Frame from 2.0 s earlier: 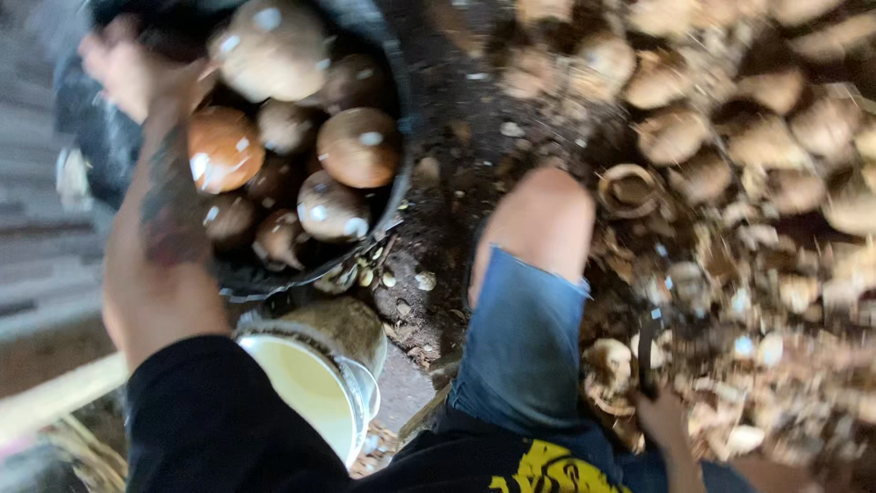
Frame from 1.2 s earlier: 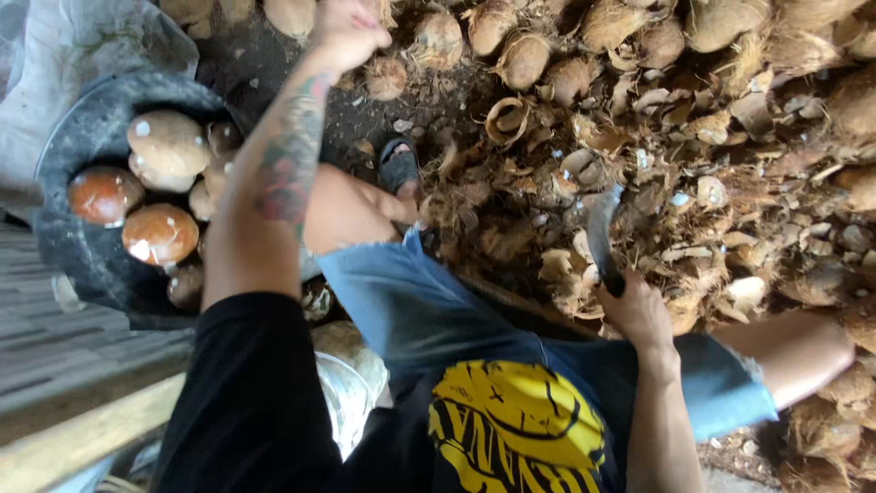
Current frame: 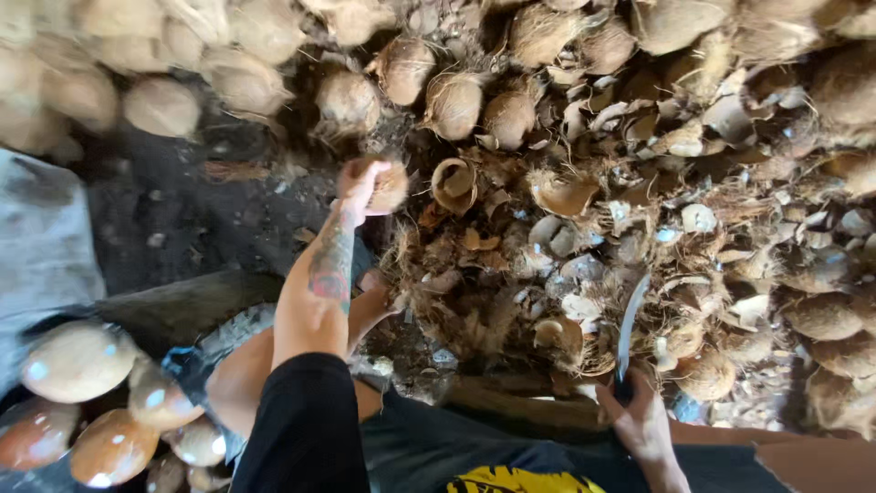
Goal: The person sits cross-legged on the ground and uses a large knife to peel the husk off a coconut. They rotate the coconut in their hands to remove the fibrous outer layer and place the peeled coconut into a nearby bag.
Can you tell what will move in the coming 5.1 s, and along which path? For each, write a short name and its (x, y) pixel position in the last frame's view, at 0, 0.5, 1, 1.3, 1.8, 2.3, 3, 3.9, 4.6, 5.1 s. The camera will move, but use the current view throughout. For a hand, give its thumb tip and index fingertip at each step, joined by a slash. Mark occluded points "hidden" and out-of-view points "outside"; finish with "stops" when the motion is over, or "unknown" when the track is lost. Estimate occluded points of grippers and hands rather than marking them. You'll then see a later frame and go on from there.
large curved knife: (628, 333) (763, 411) (689, 401) (740, 479) (603, 413) (548, 342) (576, 403) outside (545, 399) (709, 472)
brown coconut: (382, 186) (491, 264) (514, 314) (520, 309) (502, 291) (507, 296) (517, 288) (506, 294) (500, 300) (493, 284)
left hand: (388, 170)/(370, 167) (472, 246)/(481, 242) (495, 282)/(555, 267) (512, 285)/(524, 278) (489, 257)/(507, 249) (501, 276)/(497, 263) (502, 264)/(518, 255) (492, 269)/(511, 265) (501, 279)/(507, 274) (477, 267)/(499, 268)
right hand: (600, 394)/(611, 399) (638, 463)/(656, 480) (617, 465)/(631, 478) outside (591, 465)/(599, 483) (576, 441)/(567, 420) (574, 481)/outside outside/(592, 490) (572, 453)/(568, 432) outside

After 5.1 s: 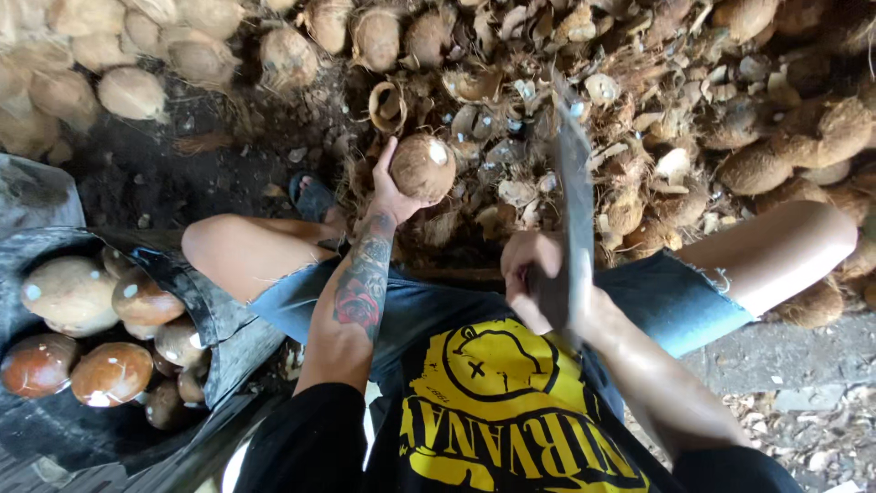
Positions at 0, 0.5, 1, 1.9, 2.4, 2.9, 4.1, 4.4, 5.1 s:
large curved knife: (574, 212) (492, 183) (473, 206) (484, 168) (472, 197) (471, 202) (513, 215) (649, 331) (491, 208)
brown coconut: (422, 167) (437, 168) (428, 173) (423, 165) (428, 170) (431, 174) (440, 179) (430, 161) (427, 163)
left hand: (396, 142)/(427, 156) (407, 145)/(433, 160) (405, 148)/(425, 150) (401, 143)/(407, 140) (407, 148)/(430, 141) (400, 149)/(424, 148) (415, 148)/(436, 155) (426, 144)/(416, 133) (418, 146)/(411, 131)
right hand: (509, 284)/(510, 286) (508, 264)/(513, 264) (497, 283)/(507, 285) (504, 256)/(509, 256) (489, 264)/(495, 265) (488, 268)/(491, 256) (505, 262)/(510, 267) (511, 269)/(512, 279) (481, 262)/(485, 250)

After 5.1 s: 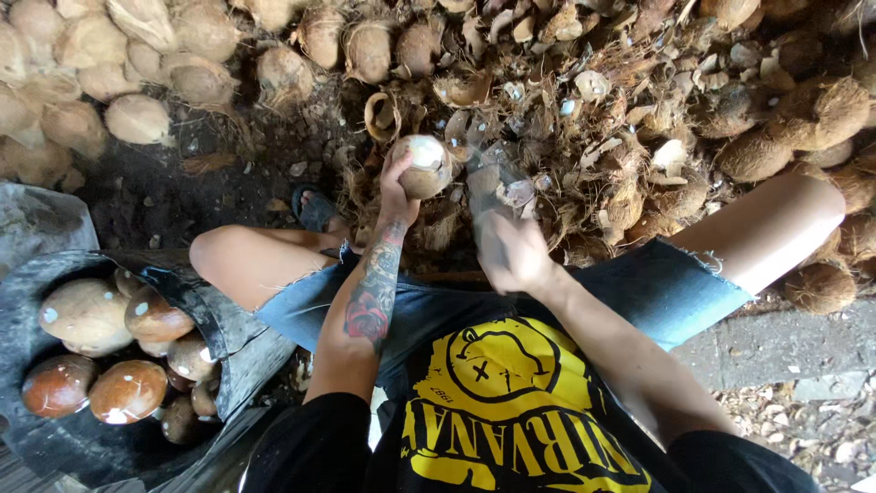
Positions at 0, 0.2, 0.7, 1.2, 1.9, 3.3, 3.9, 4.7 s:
large curved knife: (485, 205) (468, 198) (468, 203) (567, 294) (457, 199) (558, 192) (495, 159) (541, 238)
left hand: (412, 149)/(405, 136) (394, 150)/(406, 135) (407, 138)/(422, 146) (404, 149)/(422, 155) (406, 138)/(422, 148) (422, 143)/(415, 157) (403, 135)/(414, 137) (404, 143)/(422, 151)
right hand: (477, 260)/(480, 247) (483, 254)/(490, 254) (482, 262)/(486, 234) (496, 266)/(497, 280) (488, 260)/(489, 250) (499, 269)/(503, 278) (498, 242)/(498, 246) (478, 272)/(488, 267)

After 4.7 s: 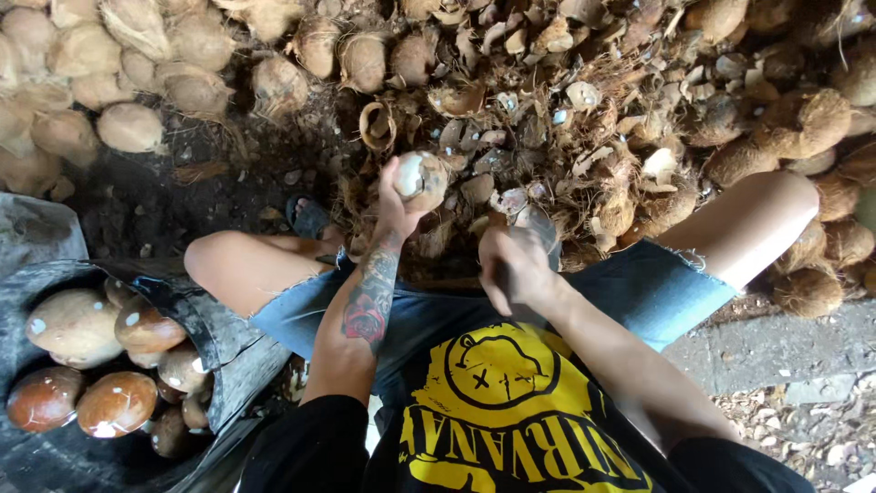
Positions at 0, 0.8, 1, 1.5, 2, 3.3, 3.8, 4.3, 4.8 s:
large curved knife: (537, 246) (481, 209) (474, 168) (469, 191) (496, 210) (470, 190) (466, 218) (465, 211) (519, 280)
left hand: (400, 154)/(417, 161) (399, 159)/(417, 158) (417, 165)/(429, 174) (394, 157)/(415, 157) (376, 159)/(402, 154) (392, 163)/(411, 154) (405, 160)/(425, 169) (396, 161)/(417, 173) (394, 164)/(413, 177)
right hand: (474, 281)/(485, 276) (485, 259)/(500, 259) (493, 262)/(490, 253) (483, 264)/(498, 264) (497, 257)/(506, 283) (482, 253)/(492, 247) (489, 274)/(488, 265) (492, 279)/(499, 277) (498, 276)/(498, 282)

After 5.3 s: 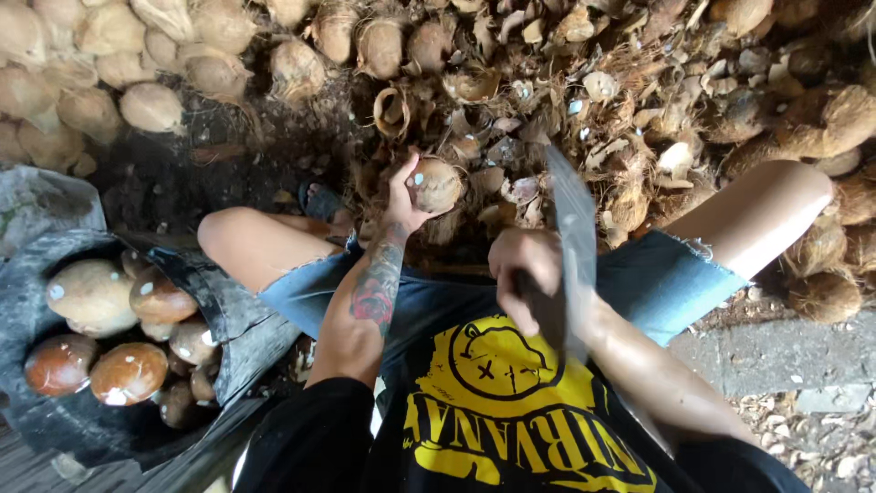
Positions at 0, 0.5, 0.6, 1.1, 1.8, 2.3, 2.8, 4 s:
large curved knife: (572, 246) (523, 158) (611, 254) (456, 200) (550, 212) (453, 206) (460, 204) (492, 172)
brown coconut: (434, 185) (432, 178) (431, 181) (424, 175) (433, 182) (429, 171) stops
left hand: (422, 157)/(440, 170) (412, 145)/(419, 152) (415, 150)/(430, 164) (407, 150)/(425, 154) (421, 151)/(430, 160) (409, 148)/(424, 151) (402, 148)/(429, 150) (390, 151)/(427, 135)
right hand: (488, 268)/(491, 258) (514, 248)/(512, 244) (506, 261)/(510, 271) (479, 265)/(492, 272) (493, 249)/(507, 262) (479, 275)/(486, 275) (484, 275)/(487, 262) (503, 245)/(511, 251)

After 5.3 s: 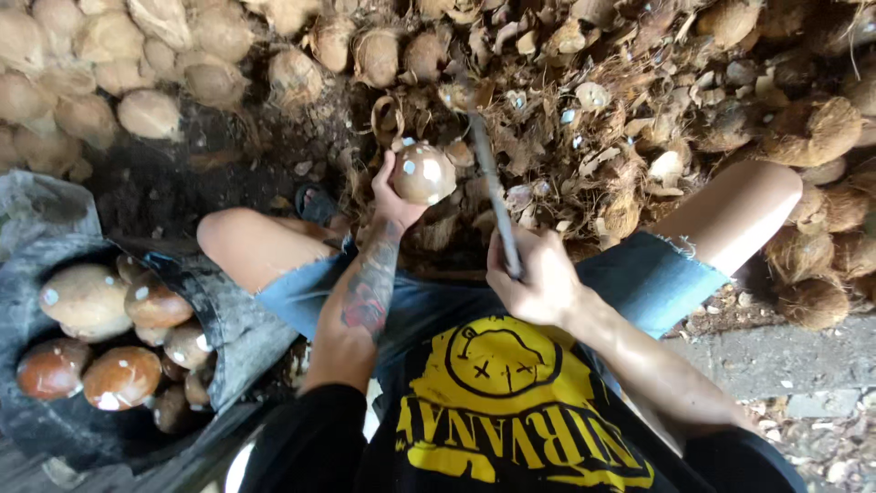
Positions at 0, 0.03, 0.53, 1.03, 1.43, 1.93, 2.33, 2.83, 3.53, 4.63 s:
large curved knife: (494, 192) (503, 172) (462, 212) (481, 205) (457, 188) (506, 151) (458, 199) (488, 214) (462, 213) (475, 196)
brown coconut: (422, 174) (424, 171) (426, 167) (433, 171) (420, 157) (408, 153) (424, 161) (426, 177) stops
left hand: (393, 146)/(418, 145) (393, 144)/(419, 143) (407, 145)/(422, 147) (415, 147)/(423, 152) (394, 137)/(414, 136) (367, 134)/(406, 114) (400, 134)/(417, 146) (410, 145)/(429, 149) (426, 146)/(432, 163) (434, 143)/(440, 152)
right hand: (496, 275)/(498, 275) (496, 278)/(496, 278) (488, 270)/(485, 254) (489, 258)/(501, 258) (466, 265)/(478, 284) (482, 265)/(476, 276) (472, 264)/(488, 257) (492, 275)/(503, 267) (486, 264)/(495, 264) (495, 254)/(503, 250)

